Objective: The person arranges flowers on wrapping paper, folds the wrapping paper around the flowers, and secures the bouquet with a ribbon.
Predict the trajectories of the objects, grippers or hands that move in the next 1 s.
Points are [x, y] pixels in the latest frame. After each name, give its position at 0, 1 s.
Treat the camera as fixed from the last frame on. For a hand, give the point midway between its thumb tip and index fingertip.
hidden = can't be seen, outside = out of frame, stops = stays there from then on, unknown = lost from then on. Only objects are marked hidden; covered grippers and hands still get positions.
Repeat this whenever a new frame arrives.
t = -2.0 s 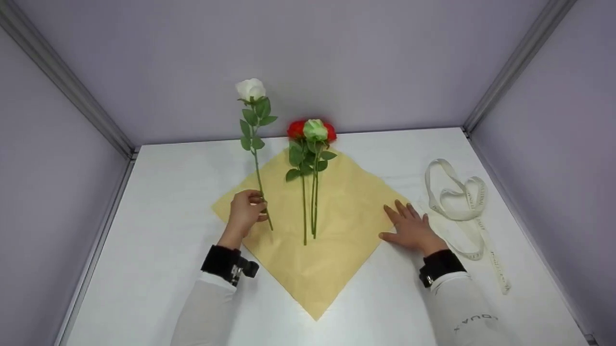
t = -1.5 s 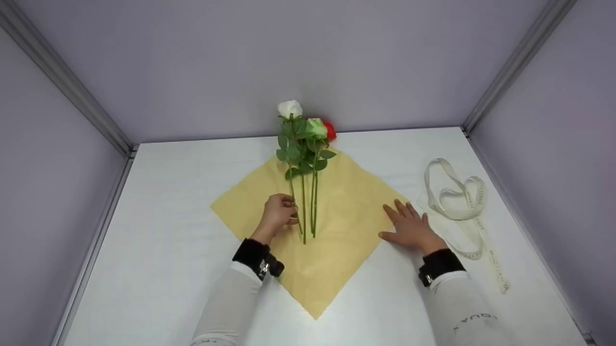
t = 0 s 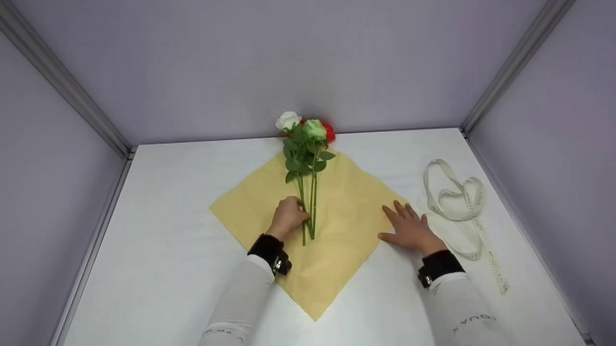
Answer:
left hand: [307, 208] [282, 215]

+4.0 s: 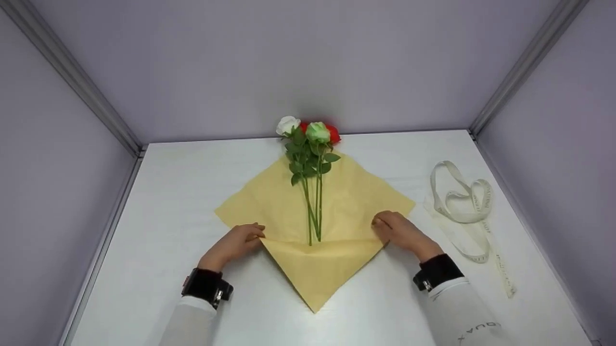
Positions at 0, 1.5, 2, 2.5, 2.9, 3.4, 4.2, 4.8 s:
yellow and green wrapping paper: [316, 221] [317, 217] [317, 218] [316, 216] [317, 212] stops
left hand: [265, 237] [264, 234] [270, 239] [268, 240] [271, 232] stops
right hand: [374, 223] [375, 226] [370, 229] [373, 231] [371, 229] [370, 226] [360, 217] [340, 229]

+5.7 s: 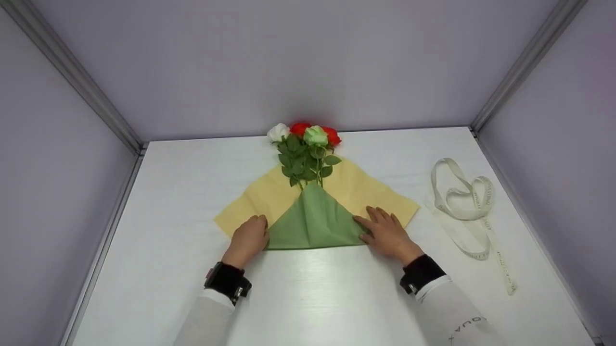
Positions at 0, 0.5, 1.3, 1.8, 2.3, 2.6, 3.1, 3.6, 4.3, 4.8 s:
left hand: [268, 229] [302, 254] stops
right hand: [358, 224] [358, 222] [334, 237] [337, 252] [374, 248] [390, 243] [346, 247] [346, 248] [347, 247] [379, 243]

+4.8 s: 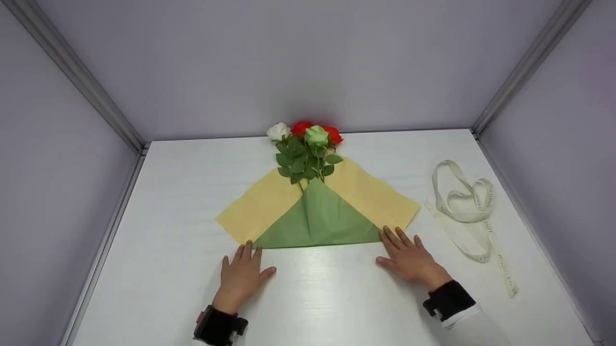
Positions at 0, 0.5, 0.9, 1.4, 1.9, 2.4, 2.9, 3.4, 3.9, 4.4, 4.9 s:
yellow and green wrapping paper: [318, 208] [318, 208] [317, 208] [318, 208] [323, 206] [327, 205] [333, 204] [335, 203] stops
left hand: [268, 255] [267, 246] [253, 230] [243, 228] [262, 224] [282, 204] [300, 204] [313, 213] [315, 221] [317, 223] [321, 229]
right hand: [379, 244] [365, 239] unknown

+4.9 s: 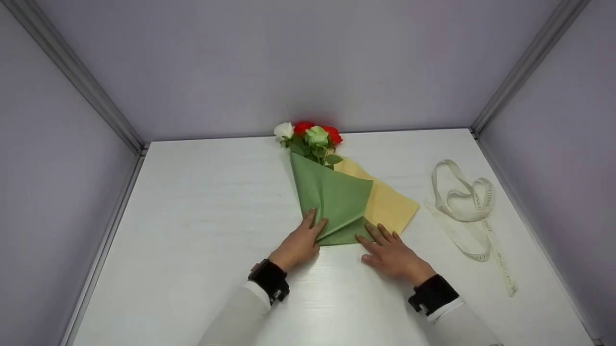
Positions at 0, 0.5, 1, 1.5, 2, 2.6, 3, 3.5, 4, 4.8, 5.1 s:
yellow and green wrapping paper: [340, 202] [339, 202] [340, 202] [341, 201] [339, 208] [340, 215] stops
left hand: [322, 229] [324, 231] [322, 234] [321, 235] [320, 248] [327, 241] unknown
right hand: [361, 244] [361, 229] [352, 231] [352, 232] [353, 238] [356, 246] [340, 230] [337, 230] unknown

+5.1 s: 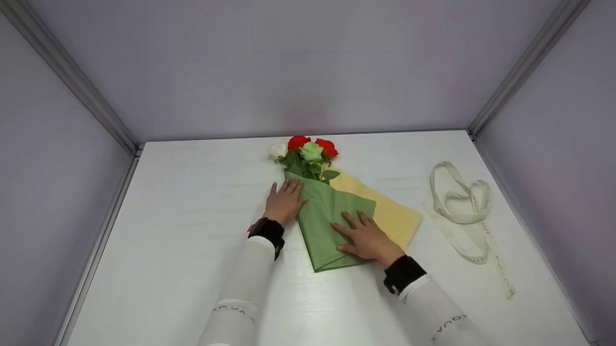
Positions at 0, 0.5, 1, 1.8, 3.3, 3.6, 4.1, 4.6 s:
left hand: [306, 190] [303, 189] [304, 198] [310, 225] [316, 259] [316, 239] [314, 248] [313, 257]

